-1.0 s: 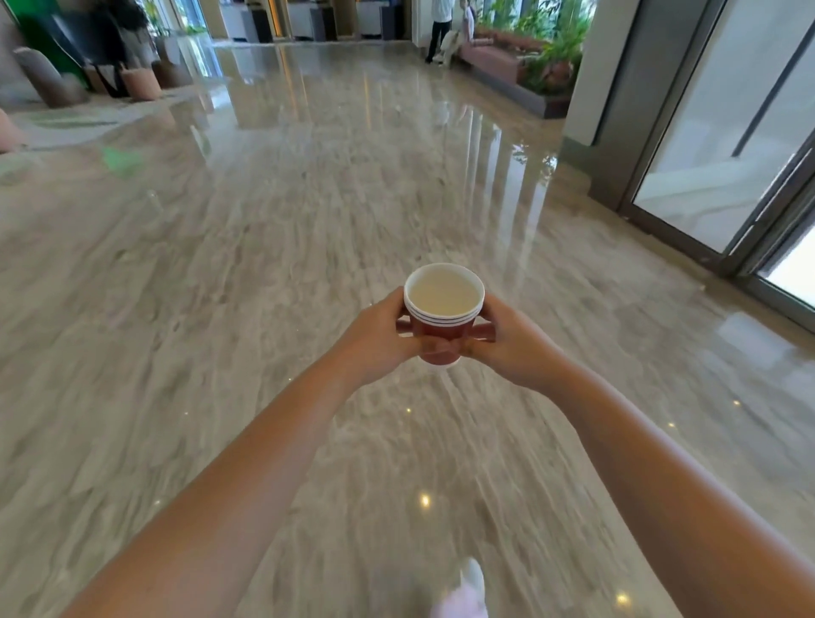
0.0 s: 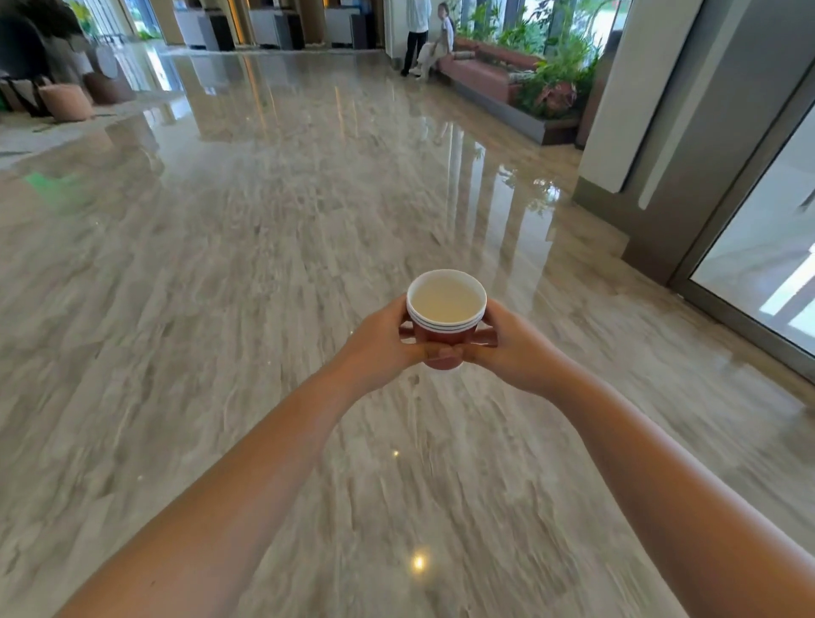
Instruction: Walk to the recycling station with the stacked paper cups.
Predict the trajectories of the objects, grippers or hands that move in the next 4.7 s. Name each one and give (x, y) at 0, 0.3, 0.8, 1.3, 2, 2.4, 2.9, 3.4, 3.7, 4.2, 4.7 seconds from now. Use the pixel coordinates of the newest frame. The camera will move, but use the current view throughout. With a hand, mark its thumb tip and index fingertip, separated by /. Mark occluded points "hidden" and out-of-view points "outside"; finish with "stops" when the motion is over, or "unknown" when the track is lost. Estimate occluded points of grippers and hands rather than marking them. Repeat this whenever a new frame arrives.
stack of red paper cups: (446, 320) (428, 204) (413, 126) (401, 87) (426, 65) (439, 55) (475, 51) (509, 46) (526, 39) (564, 39) (600, 35)
left hand: (457, 350)/(440, 295) (435, 215)/(426, 189) (417, 127)/(411, 118) (403, 86)/(401, 82) (428, 67)/(426, 60) (439, 59)/(439, 50) (473, 50)/(477, 48) (506, 47)/(511, 44) (522, 40)/(528, 36) (560, 40)/(567, 36) (596, 37)/(602, 31)
right hand: (443, 347)/(445, 292) (425, 220)/(429, 190) (413, 136)/(414, 119) (401, 96)/(403, 84) (426, 69)/(428, 61) (438, 60)/(441, 52) (473, 56)/(479, 51) (506, 50)/(513, 46) (523, 44)/(530, 40) (561, 43)/(568, 39) (596, 39)/(603, 34)

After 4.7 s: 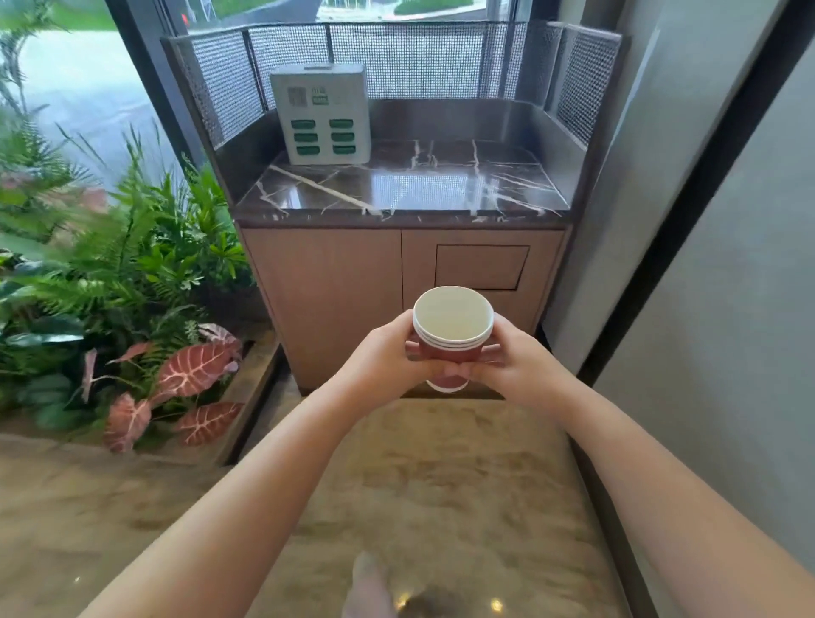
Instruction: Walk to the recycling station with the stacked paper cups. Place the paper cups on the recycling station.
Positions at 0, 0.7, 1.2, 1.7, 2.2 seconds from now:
stack of red paper cups: (452, 338) (435, 172) (443, 141) (433, 152) (435, 153)
left hand: (459, 372)/(453, 314) (436, 185)/(436, 159) (445, 150)/(441, 135) (436, 159)/(432, 148) (436, 163)/(435, 146)
right hand: (448, 368)/(453, 312) (433, 186)/(438, 164) (441, 150)/(445, 136) (430, 158)/(436, 148) (434, 162)/(439, 151)

